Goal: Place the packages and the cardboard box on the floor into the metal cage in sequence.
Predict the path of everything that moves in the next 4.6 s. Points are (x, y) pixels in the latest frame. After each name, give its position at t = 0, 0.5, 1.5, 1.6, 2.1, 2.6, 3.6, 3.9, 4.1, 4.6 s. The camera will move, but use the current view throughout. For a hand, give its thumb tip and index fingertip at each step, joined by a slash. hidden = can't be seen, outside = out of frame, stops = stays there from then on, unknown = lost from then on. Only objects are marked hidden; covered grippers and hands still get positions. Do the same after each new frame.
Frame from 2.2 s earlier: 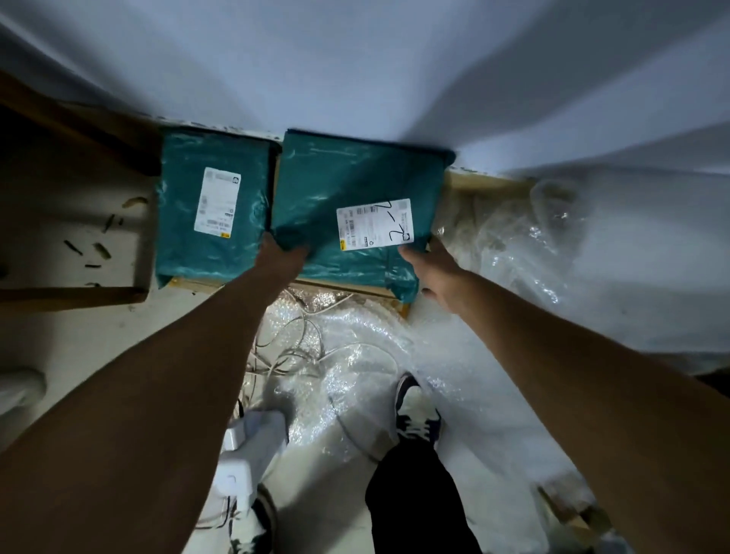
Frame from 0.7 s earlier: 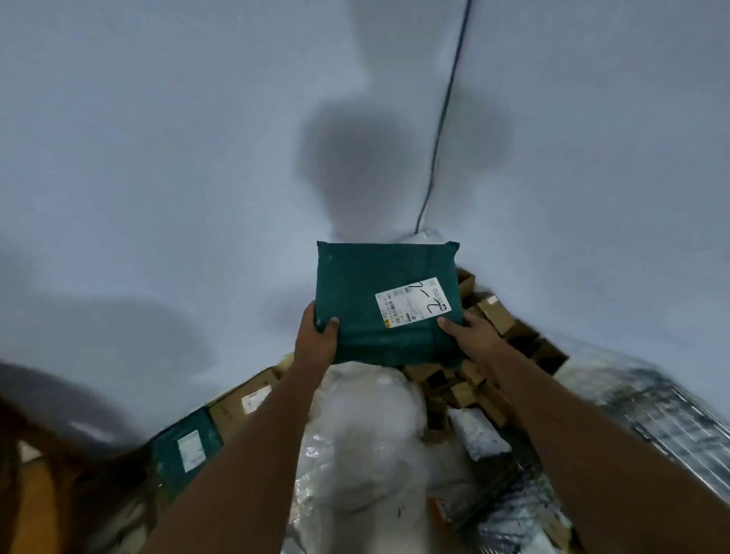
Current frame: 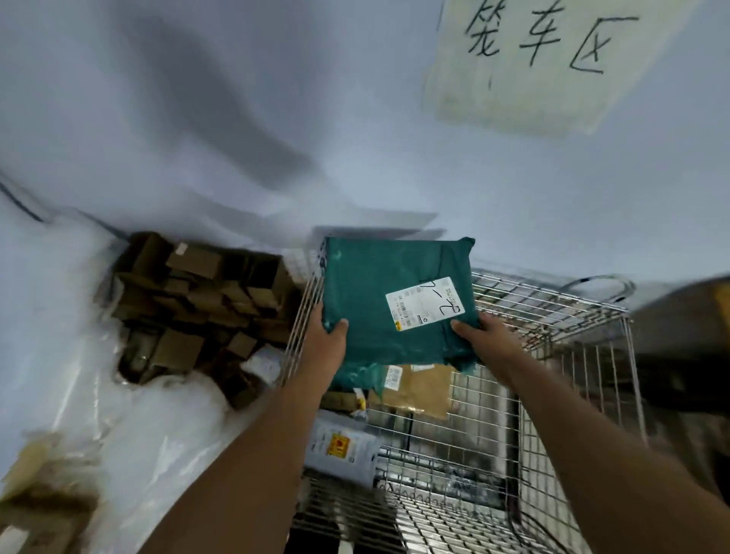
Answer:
green package with handwritten label: (398, 304) (416, 387) (373, 328) (363, 325) stops
left hand: (345, 319)/(333, 300) (370, 376)/(359, 358) (358, 305)/(352, 298) (351, 269)/(345, 262) outside unknown
right hand: (452, 327)/(454, 319) (451, 408)/(452, 400) (401, 298)/(414, 301) (402, 259)/(419, 260) (123, 32)/(177, 16) outside outside (15, 524)/(30, 499) (24, 532)/(24, 522) (40, 520)/(45, 516)

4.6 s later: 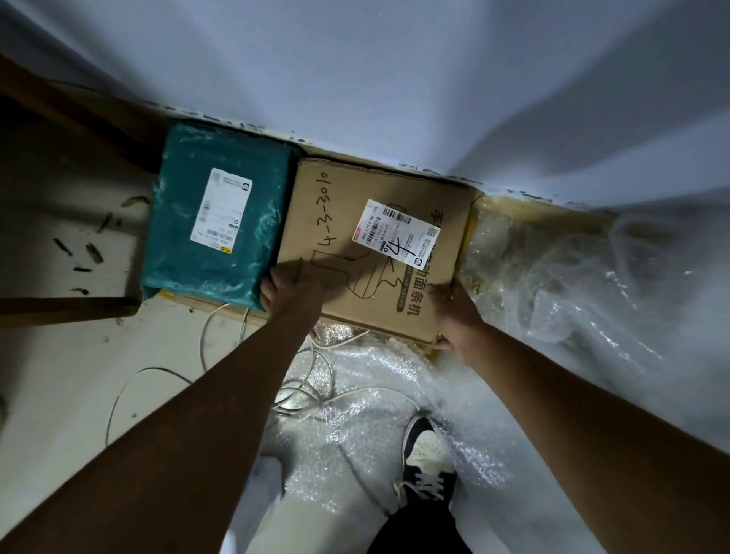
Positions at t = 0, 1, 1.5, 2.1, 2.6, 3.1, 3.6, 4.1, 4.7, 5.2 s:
printed cardboard box: (372, 249) (326, 298) hidden hidden hidden hidden outside hidden hidden hidden
left hand: (306, 276)/(275, 269) outside unknown
right hand: (430, 285)/(431, 278) outside unknown

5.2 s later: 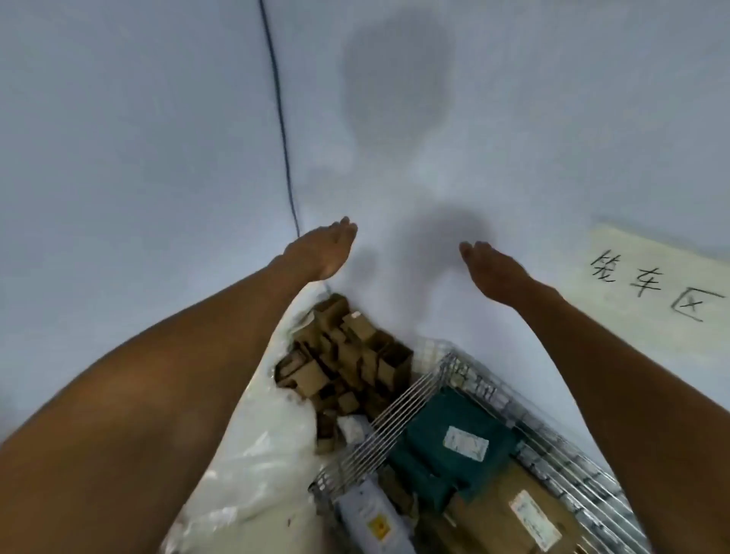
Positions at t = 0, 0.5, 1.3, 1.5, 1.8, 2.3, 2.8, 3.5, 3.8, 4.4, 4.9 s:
smaller green package: (48, 521) (48, 521) (48, 521) (48, 521) (48, 521) (49, 521) (58, 499) outside (28, 333) (389, 353) (530, 479)
left hand: (351, 228)/(341, 219) outside outside outside (6, 541)/(1, 553) (33, 552)/outside (42, 527)/(29, 539) outside outside (351, 362)/(344, 354) (491, 466)/(485, 452)
right hand: (465, 247)/(475, 256) (153, 341)/(168, 324) outside/(3, 393) (14, 444)/(36, 440) (73, 485)/(96, 473) (76, 516)/(88, 512) (87, 489)/(90, 487) (13, 384)/(21, 377) (58, 335)/(70, 324) (419, 382)/(426, 371) (561, 524)/(569, 516)

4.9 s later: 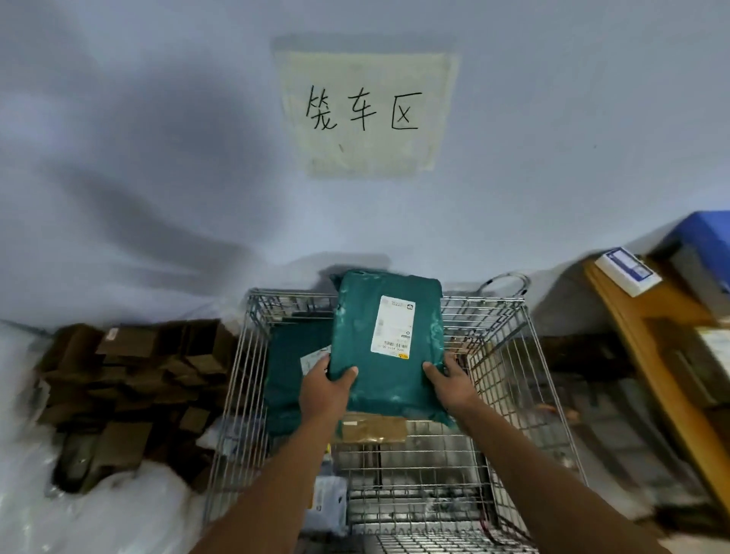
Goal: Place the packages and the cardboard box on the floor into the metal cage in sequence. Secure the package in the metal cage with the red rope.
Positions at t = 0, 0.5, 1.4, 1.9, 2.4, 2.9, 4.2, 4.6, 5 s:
smaller green package: (389, 345) (424, 360) (391, 361) stops
red rope: (502, 532) (502, 532) (502, 532) (502, 532) (502, 532) outside hidden (345, 378) (368, 359)
left hand: (355, 368)/(344, 357) (386, 370)/(379, 351) (392, 401)/(382, 387) (424, 417)/(419, 408) (502, 507)/(497, 516) (564, 552)/outside unknown
right hand: (427, 364)/(427, 350) (436, 395)/(451, 387) (417, 377)/(425, 371) (446, 395)/(451, 391) (559, 506)/(555, 501) outside unknown

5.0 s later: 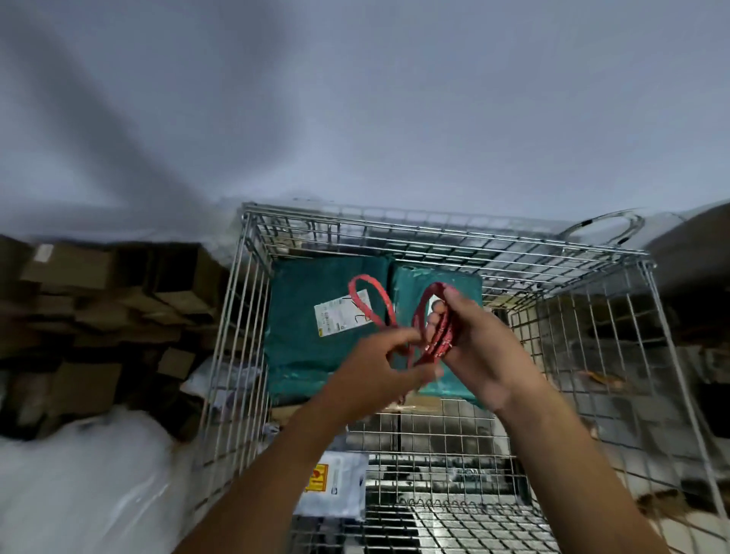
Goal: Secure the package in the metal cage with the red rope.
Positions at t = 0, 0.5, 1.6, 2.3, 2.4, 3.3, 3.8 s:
red rope: (405, 322) (379, 346) (393, 310) (380, 360) (393, 381) (392, 404) (390, 391)
left hand: (441, 368)/(434, 352) (369, 303)/(380, 285) (380, 328)/(386, 336) (384, 301)/(382, 302) (383, 295)/(375, 292) (351, 247)/(351, 243) (357, 237)/(359, 242)
right hand: (439, 293)/(431, 296) (460, 299)/(446, 303) (443, 324)/(442, 320) (385, 323)/(383, 316) (370, 311)/(373, 314) (380, 246)/(377, 263) (363, 243)/(354, 248)

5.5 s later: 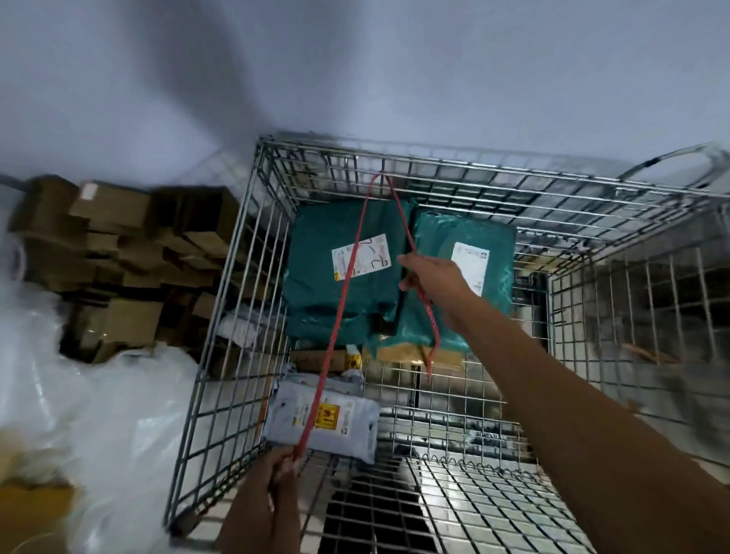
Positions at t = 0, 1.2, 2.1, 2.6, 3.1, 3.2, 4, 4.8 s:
red rope: (371, 217) (374, 349) (355, 365) (362, 358) (377, 363) (374, 360) (364, 374) (326, 389)
left hand: (297, 462)/(307, 445) (308, 543)/(322, 531) (305, 529)/(308, 524) (295, 520)/(298, 520) (320, 524)/(305, 539) (328, 512)/(317, 540) (326, 501)/(290, 518) (312, 502)/(334, 494)
right hand: (400, 257)/(401, 272) (422, 454)/(413, 479) (408, 486)/(390, 505) (402, 488)/(401, 508) (405, 487)/(403, 502) (404, 485)/(402, 498) (386, 492)/(384, 518) (301, 491)/(317, 499)

